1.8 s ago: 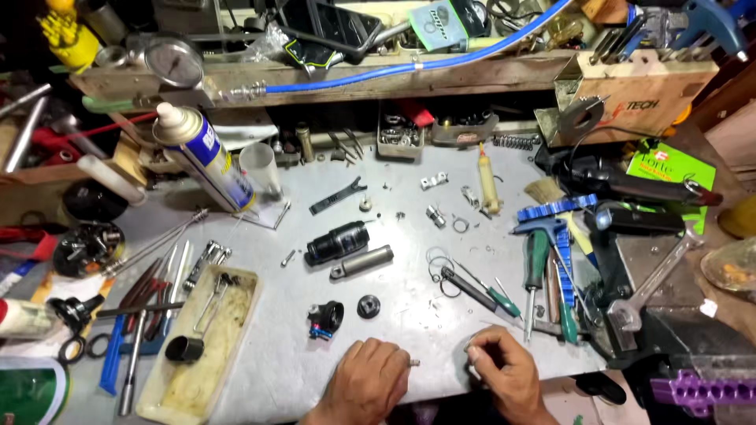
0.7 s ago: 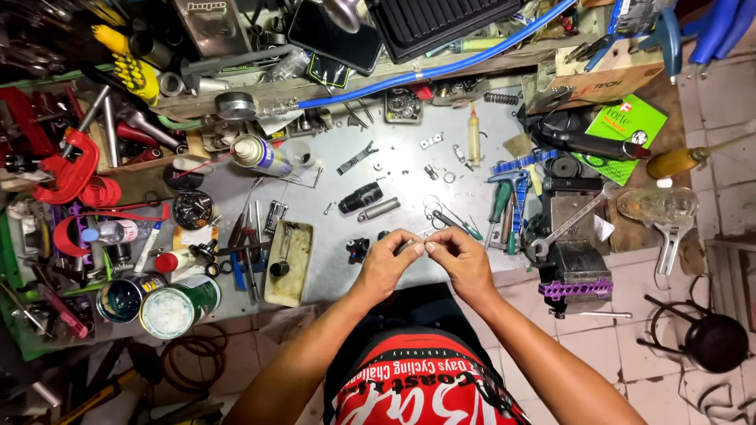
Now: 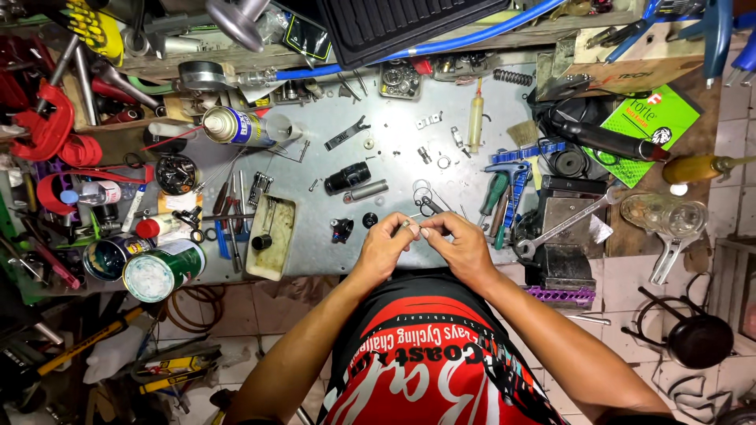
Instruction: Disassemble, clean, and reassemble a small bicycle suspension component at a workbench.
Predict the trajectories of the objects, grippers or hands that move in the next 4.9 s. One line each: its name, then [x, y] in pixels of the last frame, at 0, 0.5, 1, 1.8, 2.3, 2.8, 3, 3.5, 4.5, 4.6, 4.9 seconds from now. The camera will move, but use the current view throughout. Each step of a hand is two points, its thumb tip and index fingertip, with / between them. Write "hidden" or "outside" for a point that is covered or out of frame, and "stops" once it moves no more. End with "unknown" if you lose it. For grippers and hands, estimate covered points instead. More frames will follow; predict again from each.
small silver metal valve shaft: [408, 226] [393, 217] [388, 222] [415, 258] [442, 226] [422, 196] [404, 215] [389, 240] [378, 242] [377, 243] [372, 240]
left hand: [416, 227]/[418, 230] [402, 218]/[404, 223] [397, 223]/[399, 226] [417, 261]/[418, 265] [453, 225]/[445, 233] [432, 197]/[429, 202] [412, 215]/[410, 218] [396, 241]/[397, 244] [379, 245]/[381, 243] stops
right hand: [424, 231]/[424, 226] [482, 195]/[480, 188] [450, 238]/[453, 235] [423, 258]/[422, 253] [472, 244]/[471, 244] [468, 260]/[469, 259] [458, 254]/[459, 252] [424, 236]/[428, 234] stops

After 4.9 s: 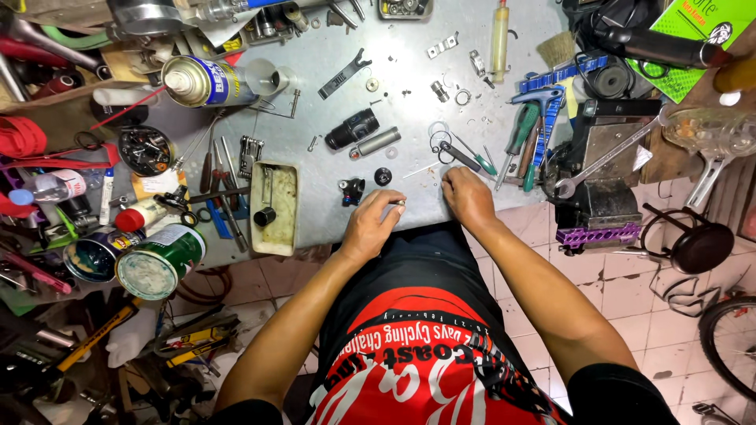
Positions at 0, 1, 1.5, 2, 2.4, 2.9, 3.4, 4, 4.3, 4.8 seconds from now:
small silver metal valve shaft: [397, 203] [448, 177] [451, 172] [451, 170] [443, 169] [438, 167] [437, 164] [440, 157] [441, 156] [450, 156]
left hand: [400, 207]/[405, 200] [453, 179]/[454, 171] [455, 176]/[456, 165] [455, 175]/[458, 165] [447, 172]/[450, 163] [443, 169]/[448, 158] [444, 167]/[447, 158] [441, 160]/[450, 147] [446, 158]/[449, 148] [452, 158]/[458, 149]
right hand: [445, 186]/[449, 183] [459, 177]/[459, 174] [465, 173]/[462, 167] [462, 172]/[460, 166] [523, 138]/[520, 131] [486, 189]/[489, 185] [476, 191]/[481, 190] [483, 161]/[475, 150] [483, 152]/[479, 134] [478, 146]/[472, 140]

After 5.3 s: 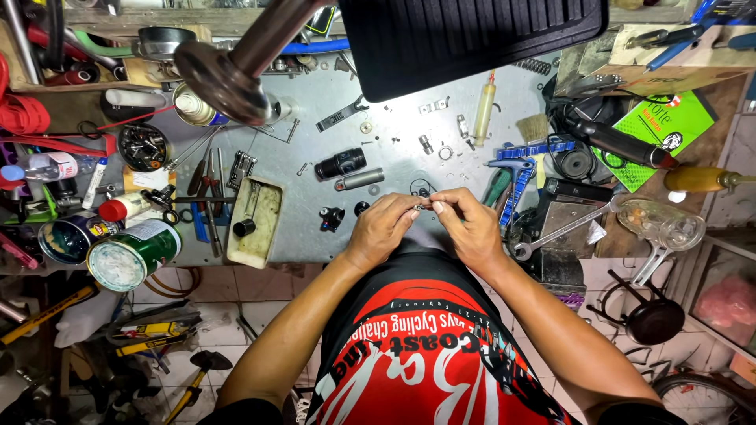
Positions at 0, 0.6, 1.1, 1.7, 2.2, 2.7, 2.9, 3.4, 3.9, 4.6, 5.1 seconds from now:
left hand: [418, 209]/[426, 200] [417, 210]/[423, 202] [416, 211]/[421, 205] [415, 210]/[416, 205] [417, 211]/[416, 208] [415, 212]/[413, 209] [414, 212]/[412, 210] [414, 214]/[411, 210] [413, 214]/[410, 211] [416, 215]/[411, 210] [420, 216]/[416, 207]
right hand: [437, 202]/[431, 194] [434, 204]/[429, 196] [430, 205]/[425, 199] [435, 205]/[430, 199] [432, 206]/[427, 200] [429, 207]/[422, 202] stops

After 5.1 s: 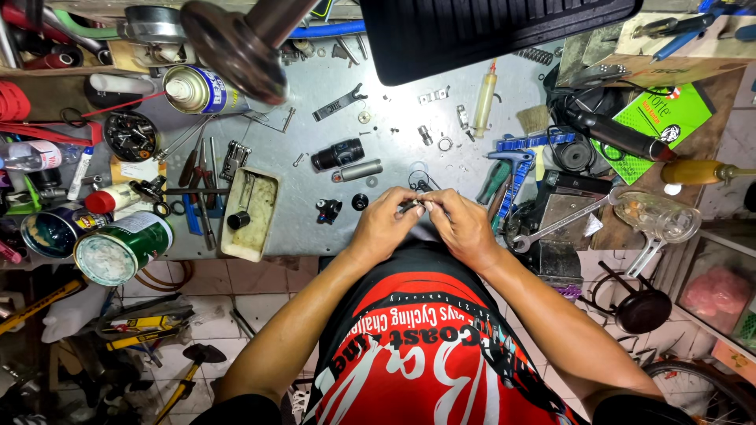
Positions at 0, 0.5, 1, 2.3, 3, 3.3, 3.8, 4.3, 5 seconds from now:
left hand: [421, 208]/[416, 199] [414, 205]/[418, 201] [410, 199]/[415, 191] [418, 198]/[418, 190] [419, 200]/[426, 189] [421, 200]/[427, 189] [422, 200]/[425, 190] stops
right hand: [428, 201]/[424, 199] [429, 205]/[423, 203] [419, 216]/[415, 214] [438, 207]/[435, 202] [447, 205]/[444, 201] [445, 205]/[442, 201] [438, 205]/[434, 202] stops

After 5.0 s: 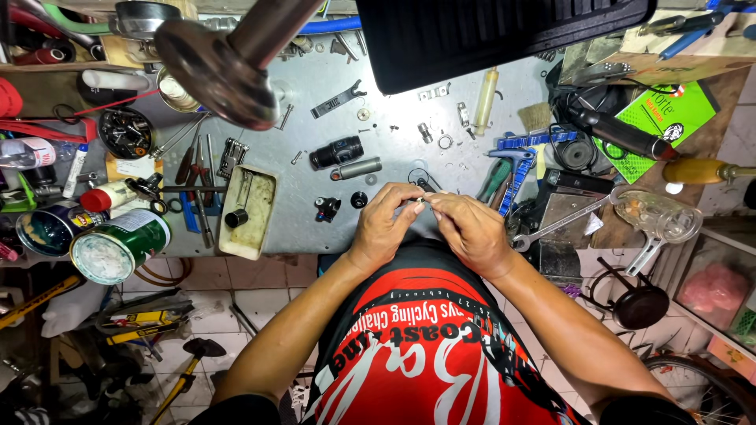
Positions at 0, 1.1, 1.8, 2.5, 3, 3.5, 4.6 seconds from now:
right hand: [436, 207]/[431, 206] [431, 212]/[428, 210] [431, 215]/[427, 212] [428, 222]/[424, 217] [462, 191]/[456, 185] [455, 195]/[451, 191] [445, 208]/[430, 204]

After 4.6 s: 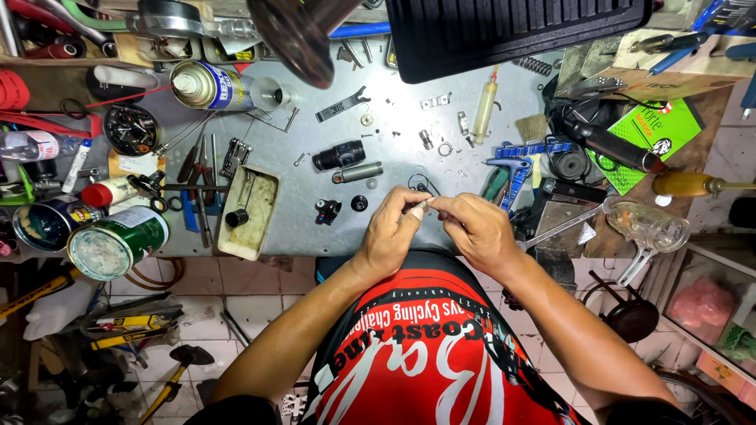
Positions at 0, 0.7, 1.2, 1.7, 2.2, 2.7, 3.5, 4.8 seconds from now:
left hand: [418, 204]/[426, 197] [421, 205]/[428, 194] [425, 209]/[433, 198] [429, 214]/[436, 207] stops
right hand: [446, 209]/[432, 205] [450, 205]/[444, 194] [460, 196]/[460, 187] [451, 215]/[451, 210] [449, 212]/[447, 207] [447, 213]/[445, 211] [446, 212]/[445, 209] [442, 214]/[439, 213]

